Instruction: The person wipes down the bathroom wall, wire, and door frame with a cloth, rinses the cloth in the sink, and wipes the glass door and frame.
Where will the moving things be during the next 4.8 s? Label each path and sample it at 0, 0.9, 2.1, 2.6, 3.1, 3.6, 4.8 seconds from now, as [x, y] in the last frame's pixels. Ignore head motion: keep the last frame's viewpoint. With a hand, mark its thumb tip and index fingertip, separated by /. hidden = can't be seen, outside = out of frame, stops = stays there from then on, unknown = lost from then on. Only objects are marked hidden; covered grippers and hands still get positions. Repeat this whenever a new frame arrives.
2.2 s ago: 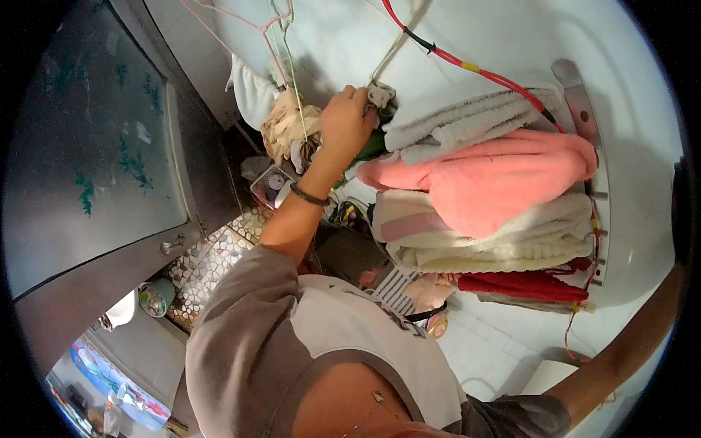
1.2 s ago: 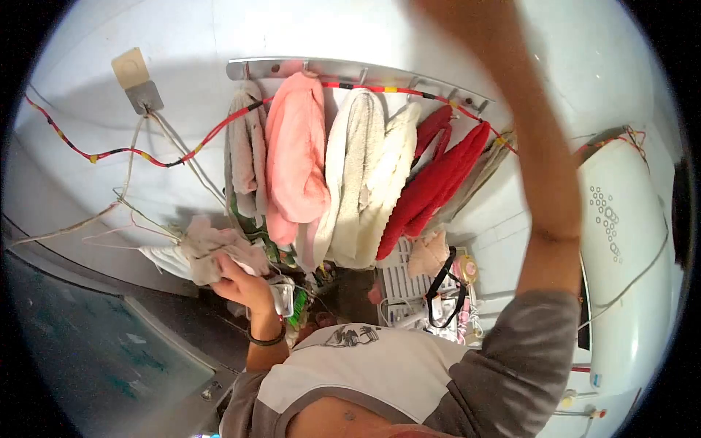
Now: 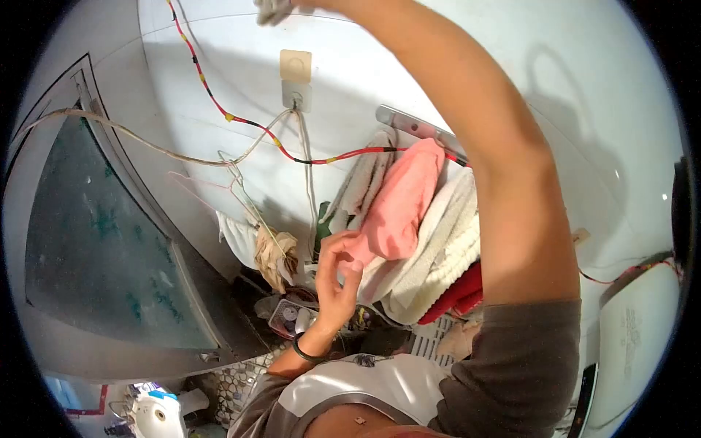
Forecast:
grey-white wiping cloth: [512, 183] [591, 184] [623, 229] [619, 221] [638, 237] [650, 85] [291, 34]

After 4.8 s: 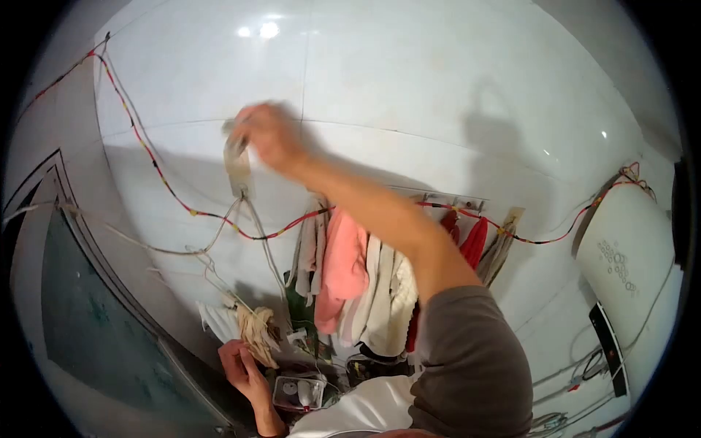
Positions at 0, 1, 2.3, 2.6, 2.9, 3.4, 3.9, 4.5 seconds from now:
grey-white wiping cloth: [235, 137] [156, 171] [185, 188] [252, 252] [348, 322] [388, 367] [367, 403] outside
frosted glass door: [99, 339] [99, 339] [99, 339] [99, 339] [99, 339] [99, 339] [99, 339] [168, 412]
left hand: [243, 349]/[246, 347] [222, 370]/[228, 369] [242, 367]/[246, 365] unknown
right hand: [253, 134]/[244, 132] [161, 165]/[153, 168] [184, 175]/[183, 179] unknown

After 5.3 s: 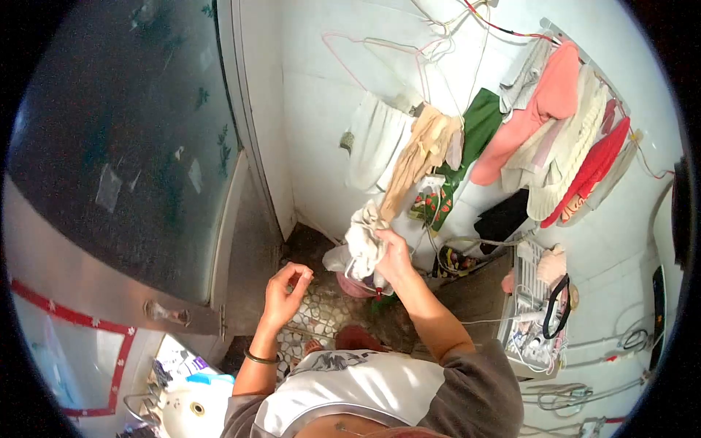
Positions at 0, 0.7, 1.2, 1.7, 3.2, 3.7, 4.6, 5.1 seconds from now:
grey-white wiping cloth: [365, 239] [356, 22] [358, 58] [416, 61] [376, 28] [356, 42] [423, 53] [439, 80]
pink wire hanger: [389, 71] [389, 71] [386, 84] [394, 90] [392, 80] [389, 84] [392, 92] [387, 87]
pale green wire hanger: [422, 71] [422, 71] [422, 71] [422, 71] [398, 66] [402, 81] [410, 85] [407, 85]
left hand: [307, 273]/[308, 274] [319, 39]/[322, 40] [331, 47]/[336, 54] [340, 49]/[343, 56] [368, 46]/[374, 51] [360, 52]/[365, 57] [362, 59]/[366, 65] [363, 53]/[367, 59]
right hand: [376, 235]/[368, 217] [354, 34]/[362, 12] [374, 59]/[367, 48] [408, 69]/[414, 50] [387, 30]/[376, 7] [362, 43]/[363, 37] [427, 56]/[428, 37] [442, 85]/[440, 71]

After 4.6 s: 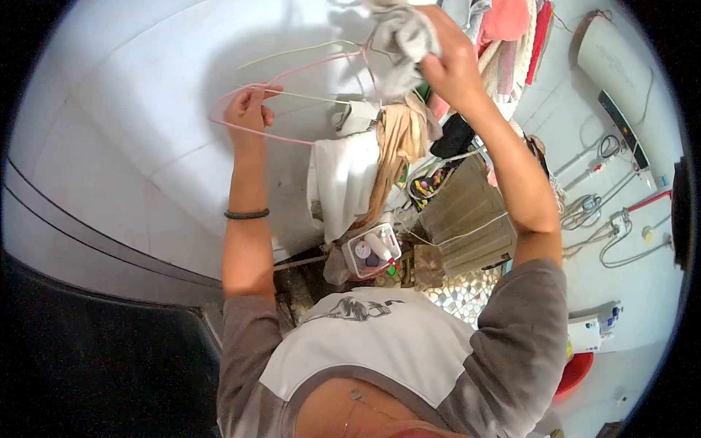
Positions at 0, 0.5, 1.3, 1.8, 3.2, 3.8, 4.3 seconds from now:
grey-white wiping cloth: [403, 42] [383, 55] outside hidden outside [369, 6] outside
pink wire hanger: [318, 101] [316, 96] [322, 93] [302, 93] stops
pale green wire hanger: [323, 74] [332, 69] [340, 69] [334, 66] stops
right hand: [412, 43]/[402, 11] [392, 60]/[376, 42] outside unknown

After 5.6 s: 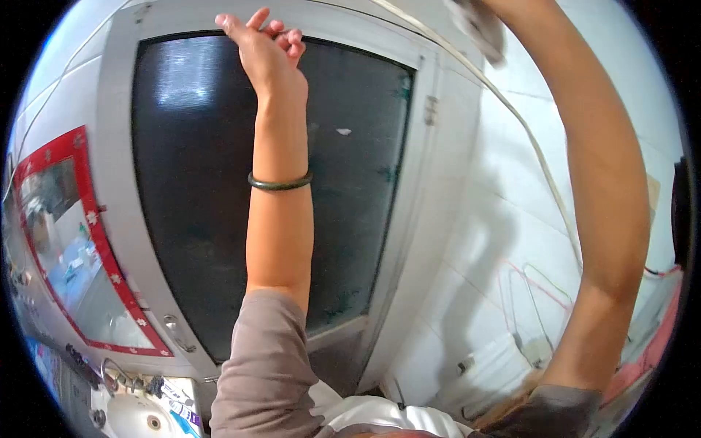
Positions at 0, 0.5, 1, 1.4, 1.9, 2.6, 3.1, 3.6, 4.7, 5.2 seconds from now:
grey-white wiping cloth: [479, 27] [435, 53] [399, 77] [500, 179] [574, 289] [457, 301] [490, 145] [494, 95] [477, 29] [458, 22]
thick white cable: [482, 79] [473, 95] [468, 105] [438, 98] [553, 228] [522, 144] stops

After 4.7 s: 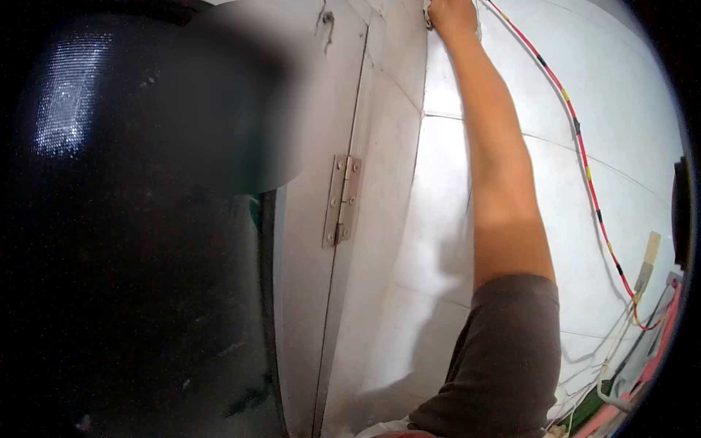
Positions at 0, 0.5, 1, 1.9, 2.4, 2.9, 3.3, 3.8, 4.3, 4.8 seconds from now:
grey-white wiping cloth: [429, 15] outside outside outside [383, 39] [363, 95] [392, 139] [384, 109] [314, 119] [340, 99]

